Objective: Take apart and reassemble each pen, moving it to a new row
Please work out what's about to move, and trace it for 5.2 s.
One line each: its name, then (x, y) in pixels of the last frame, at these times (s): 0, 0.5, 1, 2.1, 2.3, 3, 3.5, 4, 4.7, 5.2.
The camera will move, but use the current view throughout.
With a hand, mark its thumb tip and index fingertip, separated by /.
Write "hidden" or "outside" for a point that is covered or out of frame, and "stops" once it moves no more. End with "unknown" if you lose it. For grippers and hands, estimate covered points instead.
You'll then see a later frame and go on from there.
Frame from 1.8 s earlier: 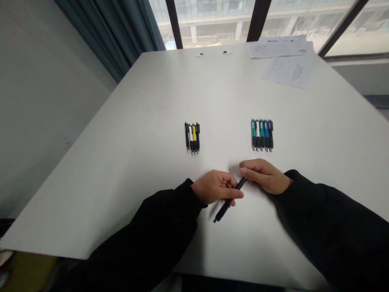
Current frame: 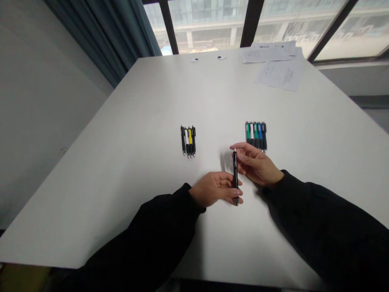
black click pen: (235, 177) (232, 176) (214, 156) (243, 134) stops
black click pen: (194, 141) (194, 141) (194, 141) (194, 141) (194, 141) (194, 141) (194, 141) (197, 143) (219, 160) (227, 158)
left hand: (245, 195)/(241, 187) (241, 191)/(237, 184) (227, 166)/(218, 168) (222, 161)/(223, 169) (221, 161)/(223, 170) (200, 156)/(199, 148) (196, 155)/(194, 150) (197, 155)/(194, 155) (208, 159)/(207, 161) (207, 152)/(206, 155)
right hand: (238, 156)/(234, 149) (235, 160)/(229, 151) (226, 179)/(231, 182) (243, 150)/(245, 157) (244, 150)/(246, 158) (234, 161)/(240, 169) (234, 162)/(241, 170) (233, 163)/(241, 170) (238, 159)/(240, 150) (254, 166)/(251, 164)

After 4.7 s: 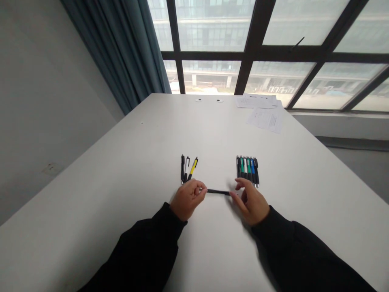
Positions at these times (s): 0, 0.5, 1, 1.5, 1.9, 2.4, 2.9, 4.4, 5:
black click pen: (216, 191) (224, 190) (223, 188) (223, 189) (223, 189) (223, 190) (224, 192) (206, 210) (201, 217)
left hand: (205, 190)/(204, 192) (205, 183)/(203, 185) (203, 183)/(204, 184) (204, 186)/(205, 184) (204, 186)/(203, 187) (204, 185)/(202, 190) (203, 185)/(203, 193) (228, 220)/(219, 211) (224, 211)/(216, 228)
right hand: (233, 191)/(235, 182) (247, 200)/(245, 197) (245, 198)/(245, 195) (246, 198)/(246, 194) (248, 195)/(247, 194) (248, 194)/(247, 196) (248, 194)/(249, 204) (230, 210)/(233, 225) (227, 213)/(231, 223)

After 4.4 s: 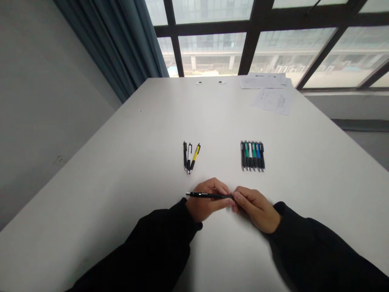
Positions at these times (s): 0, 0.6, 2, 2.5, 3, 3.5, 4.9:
black click pen: (210, 195) (206, 202) (205, 202) (198, 188) (200, 188) (203, 193) (193, 184)
small silver pen tip: hidden hidden (231, 197) (238, 191) (236, 186) stops
left hand: (233, 204)/(223, 196) (228, 196)/(221, 212) (227, 195)/(228, 205) (218, 181)/(224, 189) (220, 182)/(227, 189) (227, 195)/(230, 194) (218, 187)/(215, 188)
right hand: (235, 195)/(237, 209) (232, 198)/(235, 207) (232, 199)/(233, 201) (238, 193)/(238, 191) (237, 191)/(233, 183) (236, 200)/(231, 196) (242, 192)/(241, 192)

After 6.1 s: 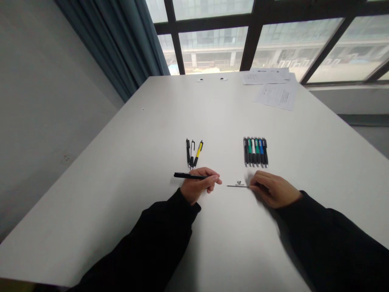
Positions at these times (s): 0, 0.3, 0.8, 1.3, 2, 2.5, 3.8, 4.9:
black click pen: (194, 177) (195, 178) (213, 188) (231, 178) (237, 188) (239, 186) (241, 185) (237, 214)
left hand: (218, 177)/(217, 179) (219, 178)/(214, 177) (240, 207)/(228, 197) (225, 184)/(221, 177) (228, 191)/(228, 187) (223, 186)/(226, 184) (219, 181)/(216, 175) (244, 212)/(242, 208)
right hand: (253, 187)/(253, 190) (253, 186)/(253, 188) (238, 205)/(235, 201) (253, 184)/(252, 181) (260, 190)/(259, 190) (260, 189)/(258, 188) (260, 189)/(259, 187) (252, 187)/(252, 190)

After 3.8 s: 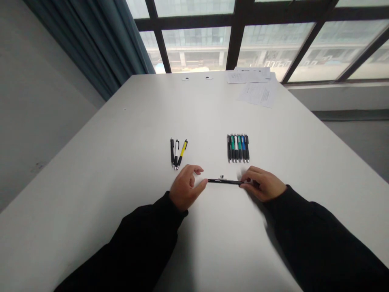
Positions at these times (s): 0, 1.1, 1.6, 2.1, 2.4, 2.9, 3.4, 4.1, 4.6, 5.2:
black click pen: (225, 182) (219, 210) (219, 212) stops
thin ink refill: hidden (223, 183) (240, 181) (244, 182) (244, 182) (234, 190) hidden hidden hidden hidden
small pen spring: (222, 179) (222, 179) (222, 179) (222, 179) (222, 179) (222, 179) (222, 179) (223, 179) (234, 189) (237, 188)
left hand: (203, 179)/(200, 174) (224, 207)/(224, 204) (225, 210)/(226, 206) (224, 213)/(226, 209) (225, 213)/(227, 209) stops
right hand: (243, 184)/(242, 182) (235, 183)/(235, 186) (253, 179)/(251, 177) (254, 174)/(258, 179) (254, 173)/(257, 177) (233, 199)/(226, 188) (234, 191)/(237, 194) (227, 183)/(227, 179) (235, 186)/(238, 188) (241, 181)/(241, 183)

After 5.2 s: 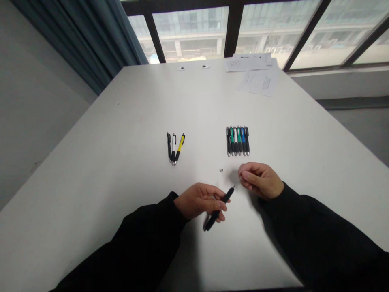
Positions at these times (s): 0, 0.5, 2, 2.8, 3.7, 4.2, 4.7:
black click pen: (219, 208) (220, 209) (218, 210) (216, 212) (217, 209) (216, 212) (212, 175)
small silver pen tip: (221, 170) (221, 170) (231, 183) (230, 188) (231, 185) hidden hidden
left hand: (228, 208)/(228, 203) (230, 209)/(230, 205) (227, 203)/(226, 203) (228, 205)/(225, 204) (227, 204)/(225, 204) (228, 207)/(226, 207) (209, 173)/(206, 171)
right hand: (242, 175)/(242, 176) (237, 185)/(236, 184) (233, 186)/(231, 185) (231, 187)/(234, 189) (231, 180)/(234, 192) (227, 189)/(241, 195) (223, 199)/(217, 175)

